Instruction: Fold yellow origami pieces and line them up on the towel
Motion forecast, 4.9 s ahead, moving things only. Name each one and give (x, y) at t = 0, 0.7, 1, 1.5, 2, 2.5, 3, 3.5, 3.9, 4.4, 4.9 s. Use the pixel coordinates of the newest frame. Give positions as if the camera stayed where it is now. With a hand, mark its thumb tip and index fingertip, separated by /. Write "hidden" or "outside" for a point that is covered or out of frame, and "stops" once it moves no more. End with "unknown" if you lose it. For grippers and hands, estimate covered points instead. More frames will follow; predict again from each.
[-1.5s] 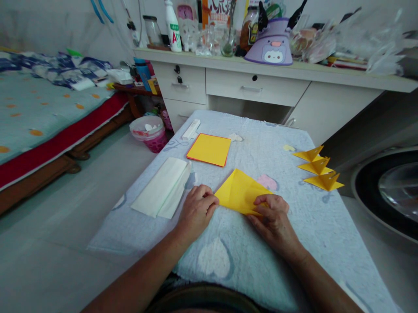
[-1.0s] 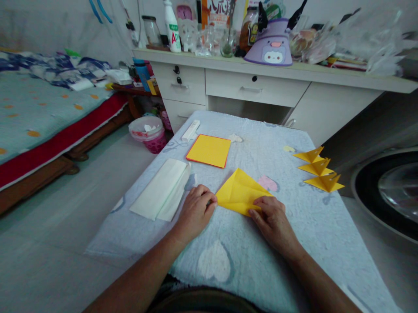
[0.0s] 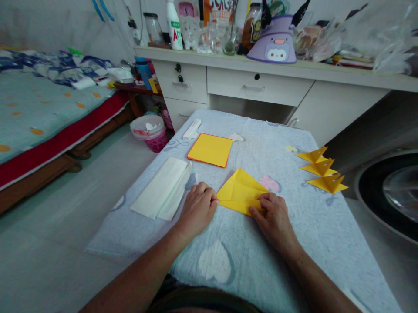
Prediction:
left hand: (214, 200)/(216, 202) (215, 200)/(218, 200) (228, 221)/(233, 215) (235, 237)/(233, 210) (239, 241)/(233, 210) (239, 241)/(232, 210) (238, 243)/(229, 210) (238, 242)/(228, 210) (237, 242)/(227, 210) (236, 242)/(225, 211) (244, 248)/(238, 212)

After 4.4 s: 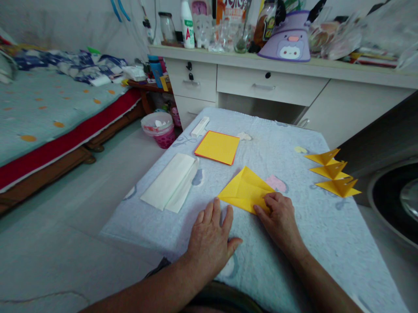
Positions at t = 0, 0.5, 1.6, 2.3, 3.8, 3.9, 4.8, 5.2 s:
left hand: (239, 239)/(230, 208) (247, 245)/(242, 210) (218, 196)/(221, 198) (229, 200)/(225, 197) (229, 199)/(229, 201) stops
right hand: (256, 206)/(261, 209) (256, 206)/(262, 209) (256, 205)/(262, 211) (256, 206)/(260, 209) (262, 204)/(265, 210) (262, 205)/(266, 207) (263, 203)/(265, 200) (256, 202)/(248, 207)

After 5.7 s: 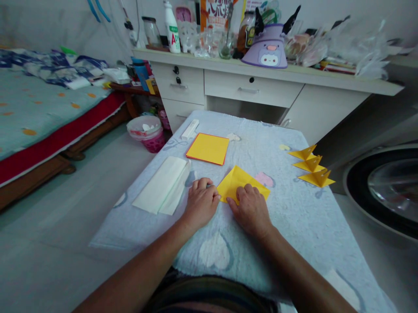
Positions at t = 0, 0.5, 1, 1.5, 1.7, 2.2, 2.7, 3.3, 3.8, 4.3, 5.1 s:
left hand: (218, 195)/(217, 197) (216, 196)/(216, 197) (210, 194)/(210, 194) (216, 218)/(224, 207) (218, 219)/(224, 203) (219, 220)/(222, 203) (215, 220)/(214, 200) (224, 220)/(227, 205) (234, 226)/(232, 208) (236, 229)/(235, 205) (234, 229)/(232, 204)
right hand: (230, 197)/(238, 198) (225, 197)/(237, 194) (223, 196)/(237, 194) (224, 196)/(237, 193) (226, 196)/(237, 194) (225, 196)/(237, 194) (225, 196)/(237, 194) (228, 196)/(238, 194) (238, 197)/(239, 197) (251, 200)/(250, 199) (235, 234)/(239, 206)

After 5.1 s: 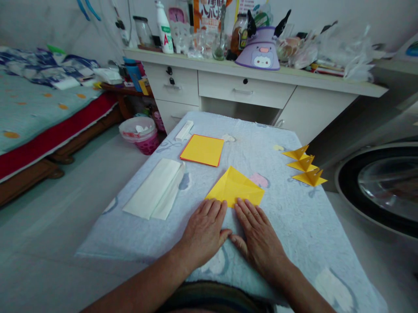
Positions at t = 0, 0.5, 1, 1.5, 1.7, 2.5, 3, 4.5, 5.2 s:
left hand: (230, 232)/(227, 206) (229, 231)/(231, 208) (229, 231)/(230, 206) (228, 231)/(229, 207) (228, 232)/(229, 207) (229, 230)/(228, 206) (230, 231)/(228, 205) (225, 230)/(225, 205) (218, 207)/(221, 207)
right hand: (231, 237)/(234, 208) (231, 235)/(235, 206) (232, 235)/(236, 205) (232, 235)/(236, 205) (233, 234)/(236, 204) (238, 208)/(236, 206) (231, 200)/(236, 196) (230, 222)/(227, 206) (241, 212)/(243, 212)

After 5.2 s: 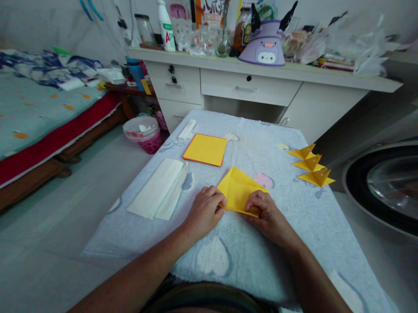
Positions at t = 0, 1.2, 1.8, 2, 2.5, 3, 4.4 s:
left hand: (221, 207)/(225, 208) (223, 199)/(221, 203) (223, 199)/(222, 201) (223, 199)/(221, 201) (225, 200)/(227, 200) (228, 216)/(232, 210) (234, 223)/(237, 206)
right hand: (245, 213)/(247, 213) (247, 203)/(250, 207) (247, 202)/(250, 205) (246, 202)/(250, 206) (246, 202)/(250, 206) (247, 201)/(252, 207) (252, 202)/(249, 201)

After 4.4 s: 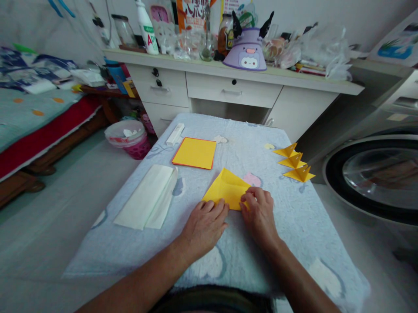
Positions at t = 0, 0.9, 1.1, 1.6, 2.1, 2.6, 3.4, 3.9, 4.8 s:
left hand: (226, 224)/(229, 207) (213, 226)/(216, 209) (213, 227)/(215, 209) (211, 225)/(214, 210) (212, 226)/(215, 210) (206, 226)/(208, 206) (203, 220)/(196, 199) (210, 204)/(201, 198) (202, 197)/(200, 198)
right hand: (243, 202)/(240, 201) (221, 203)/(231, 199) (228, 205)/(235, 198) (250, 207)/(255, 196) (230, 216)/(220, 203) (225, 219)/(218, 207) (225, 220)/(217, 207) (220, 224)/(214, 207) (222, 224)/(216, 208)

